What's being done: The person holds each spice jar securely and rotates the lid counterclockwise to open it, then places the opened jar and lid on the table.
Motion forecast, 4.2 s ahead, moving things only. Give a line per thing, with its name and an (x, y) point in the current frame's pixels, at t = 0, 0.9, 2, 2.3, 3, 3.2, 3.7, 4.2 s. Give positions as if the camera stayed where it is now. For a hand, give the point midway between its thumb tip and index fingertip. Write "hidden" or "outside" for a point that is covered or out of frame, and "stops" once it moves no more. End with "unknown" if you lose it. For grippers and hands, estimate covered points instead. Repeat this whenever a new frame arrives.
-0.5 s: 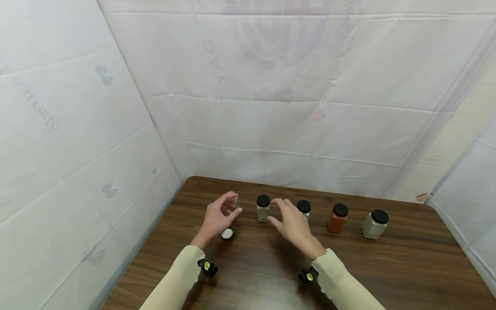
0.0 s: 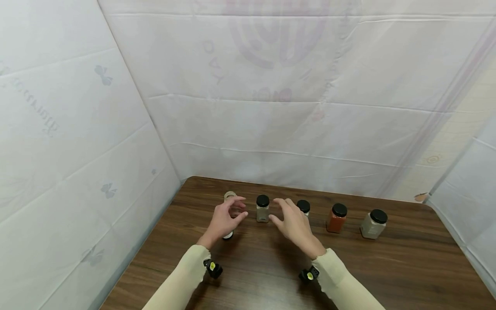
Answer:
left hand: (241, 207) (254, 206) (258, 209) stops
right hand: (265, 209) (259, 202) (255, 200) stops

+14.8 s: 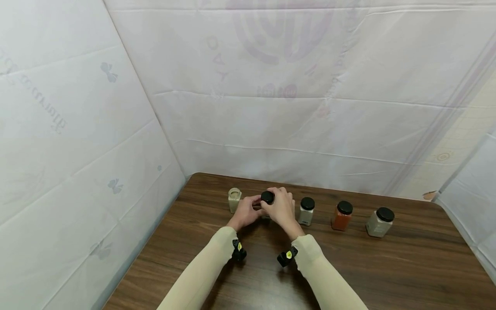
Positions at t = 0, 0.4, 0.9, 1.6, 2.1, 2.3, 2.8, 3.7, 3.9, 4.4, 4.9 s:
black jar lid with white lining: (267, 197) (268, 197) (268, 196) (270, 194) (274, 193) (276, 195) (279, 197) (281, 202) (281, 203) (281, 209) (276, 217)
right hand: (258, 196) (258, 196) (259, 195) (261, 193) (266, 193) (267, 195) (269, 195) (274, 203) (274, 204) (274, 210) (269, 217)

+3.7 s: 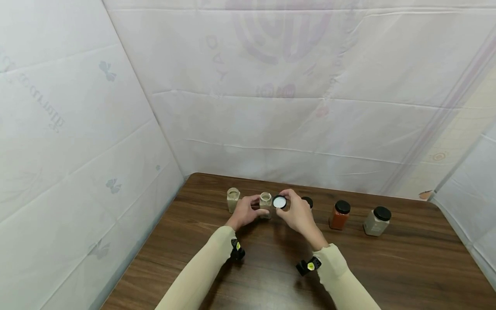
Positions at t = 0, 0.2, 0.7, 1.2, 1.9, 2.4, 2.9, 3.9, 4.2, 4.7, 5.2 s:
black jar lid with white lining: (280, 201) (280, 203) (279, 209) (274, 216) (265, 228) (262, 233) stops
right hand: (272, 202) (272, 203) (273, 210) (268, 217) (259, 229) (255, 233) stops

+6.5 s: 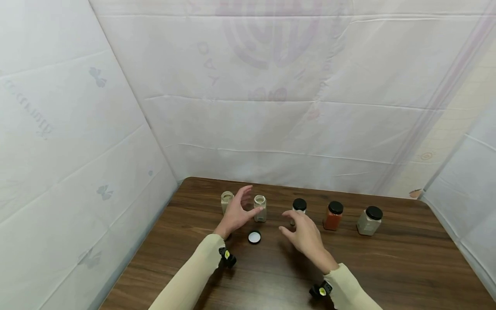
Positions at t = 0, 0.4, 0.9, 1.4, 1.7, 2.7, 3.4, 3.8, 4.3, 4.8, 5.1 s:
left hand: (252, 197) (251, 192) (257, 190) (265, 190) (271, 191) (287, 205) (290, 209) stops
right hand: (275, 223) (286, 216) (299, 211) (307, 209) (309, 209) (305, 205) (299, 204) (296, 203) (293, 203) stops

